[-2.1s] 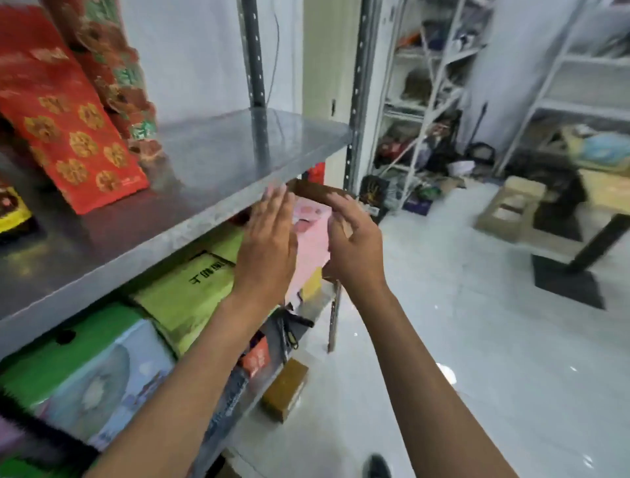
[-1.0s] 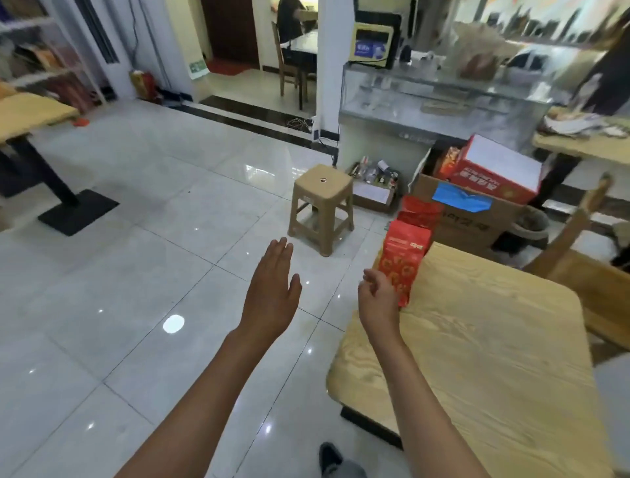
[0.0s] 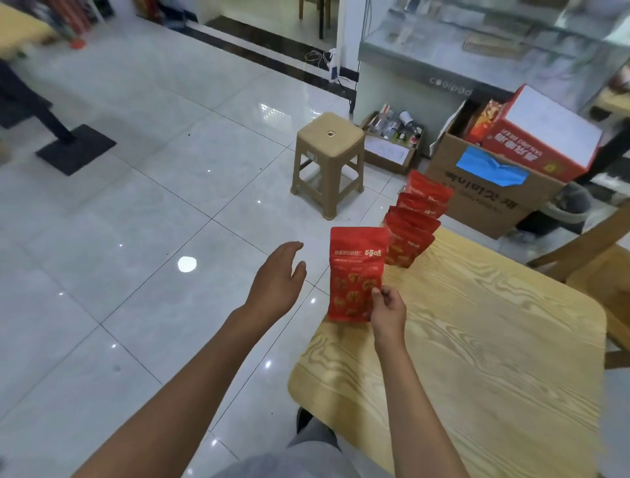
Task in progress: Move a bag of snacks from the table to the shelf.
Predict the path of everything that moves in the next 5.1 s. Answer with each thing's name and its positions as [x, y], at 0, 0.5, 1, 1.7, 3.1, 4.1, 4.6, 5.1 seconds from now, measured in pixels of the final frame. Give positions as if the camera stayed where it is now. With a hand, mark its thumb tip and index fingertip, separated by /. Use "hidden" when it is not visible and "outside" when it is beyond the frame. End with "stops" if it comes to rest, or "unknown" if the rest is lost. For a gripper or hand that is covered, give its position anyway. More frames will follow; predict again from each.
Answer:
large red walnut snack bag: [356, 274] [132, 263] outside hidden hidden hidden hidden hidden
left hand: [301, 261]/[299, 241] [60, 313]/[62, 300] outside unknown
right hand: [375, 289]/[371, 291] [134, 276]/[134, 282] outside unknown

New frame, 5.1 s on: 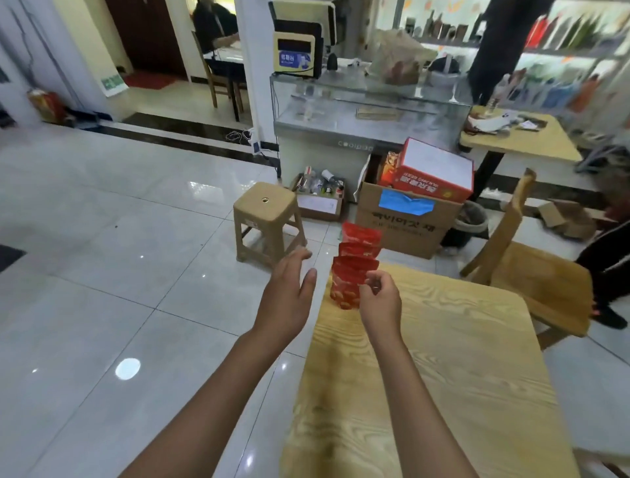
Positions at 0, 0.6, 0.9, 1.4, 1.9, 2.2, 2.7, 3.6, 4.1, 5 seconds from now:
small red chestnut snack pouch: [348, 288] [354, 284] [310, 287] outside hidden hidden hidden hidden hidden hidden
left hand: [312, 268]/[312, 251] [323, 266]/[321, 255] [277, 273]/[274, 258] outside unknown
right hand: [367, 284]/[365, 273] [372, 283]/[367, 283] [329, 268]/[327, 273] outside unknown

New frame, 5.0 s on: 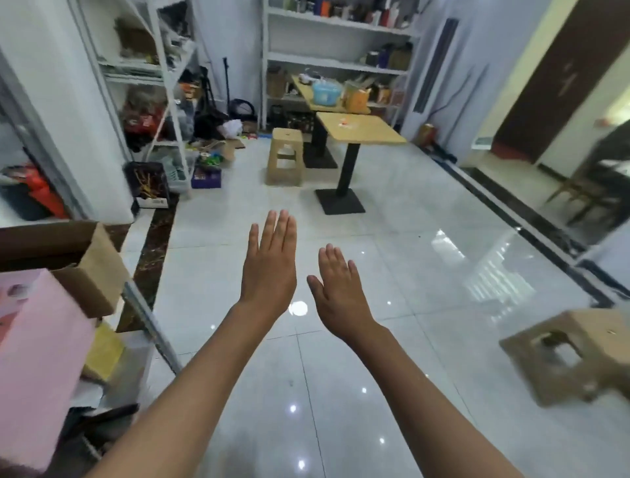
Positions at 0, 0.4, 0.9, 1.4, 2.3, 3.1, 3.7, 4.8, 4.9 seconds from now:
small red chestnut snack pouch: hidden outside outside outside outside [179, 175] outside outside outside
left hand: [288, 251]/[288, 210] [499, 320]/[528, 285] outside outside [605, 354]/[589, 335] [154, 201]/[166, 194] outside outside outside
right hand: [314, 274]/[324, 246] [548, 358]/[562, 332] outside outside outside [210, 150]/[214, 130] outside outside outside

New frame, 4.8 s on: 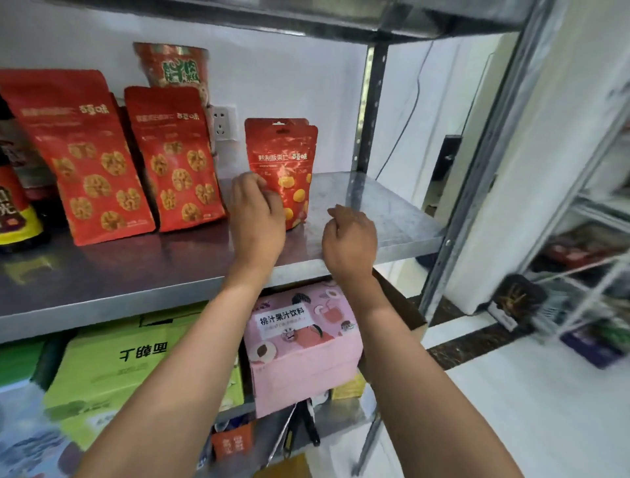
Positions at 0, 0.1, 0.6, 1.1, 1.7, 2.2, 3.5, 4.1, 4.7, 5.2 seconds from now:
small red chestnut snack pouch: hidden hidden hidden hidden hidden hidden hidden [433, 342] [374, 177] [359, 169]
left hand: [267, 193]/[264, 185] [292, 207]/[290, 193] [411, 389]/[426, 339] unknown
right hand: [336, 223]/[330, 215] [337, 235]/[340, 221] [461, 443]/[497, 413] unknown

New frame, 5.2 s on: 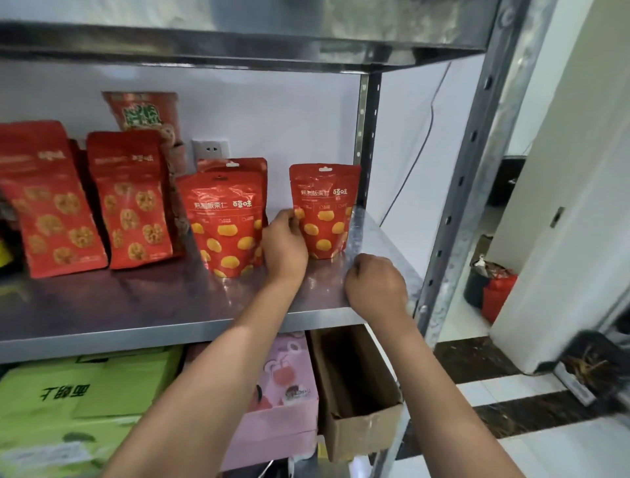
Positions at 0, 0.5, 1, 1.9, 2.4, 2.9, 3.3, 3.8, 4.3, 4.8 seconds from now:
small red chestnut snack pouch: [324, 211] [320, 199] stops
left hand: [291, 217]/[299, 216] [298, 231]/[304, 239] [338, 368]/[351, 328] unknown
right hand: [357, 267]/[359, 278] [365, 275]/[364, 290] [391, 448]/[439, 420] unknown

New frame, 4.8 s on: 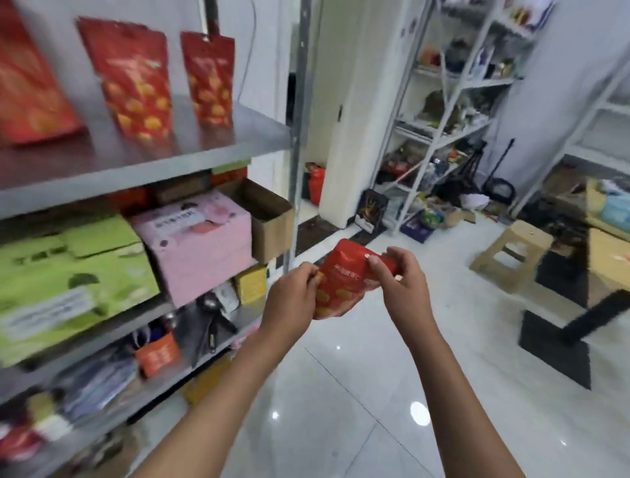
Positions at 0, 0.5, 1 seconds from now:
small red chestnut snack pouch: [346, 279] [220, 114] [229, 91]
left hand: [317, 275]/[320, 279] [182, 117]/[184, 119] [209, 88]/[209, 93]
right hand: [373, 257]/[382, 250] [262, 139]/[257, 134] [254, 136]/[254, 140]

